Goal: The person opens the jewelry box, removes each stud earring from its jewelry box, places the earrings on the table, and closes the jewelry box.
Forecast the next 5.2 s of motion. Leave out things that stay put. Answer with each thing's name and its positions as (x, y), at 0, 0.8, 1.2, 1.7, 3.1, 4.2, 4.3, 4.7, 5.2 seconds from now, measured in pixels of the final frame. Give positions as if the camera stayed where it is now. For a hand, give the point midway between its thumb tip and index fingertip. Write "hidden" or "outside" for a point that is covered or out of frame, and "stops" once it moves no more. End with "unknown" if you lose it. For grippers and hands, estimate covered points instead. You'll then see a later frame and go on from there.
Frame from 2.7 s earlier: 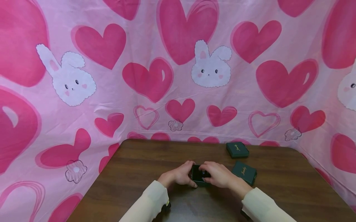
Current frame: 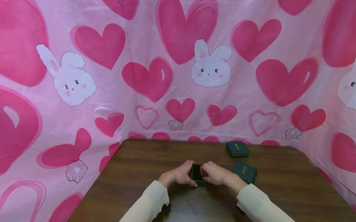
small silver stud earring: hidden hidden hidden hidden (204, 173) (209, 175) (209, 175) (209, 177) (210, 178)

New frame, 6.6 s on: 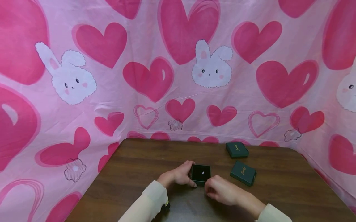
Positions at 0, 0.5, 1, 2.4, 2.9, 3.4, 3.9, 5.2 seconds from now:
right hand: (206, 198) (206, 202) (206, 204) (206, 190) (207, 185) (208, 181) (206, 177) (203, 176)

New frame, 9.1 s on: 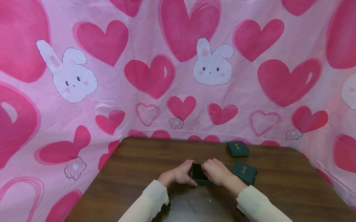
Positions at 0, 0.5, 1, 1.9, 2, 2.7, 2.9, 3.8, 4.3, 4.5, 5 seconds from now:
right hand: (204, 175) (205, 177) (206, 178) (207, 179) (207, 178) (208, 179) (208, 179) (213, 181) (213, 184) (213, 184) (211, 187)

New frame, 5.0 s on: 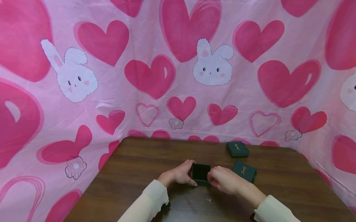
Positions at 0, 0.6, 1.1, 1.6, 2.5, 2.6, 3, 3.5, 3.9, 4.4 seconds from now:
right hand: (211, 186) (211, 196) (213, 199) (214, 198) (218, 187) (219, 185) (224, 181) (231, 179) (236, 178) (239, 176)

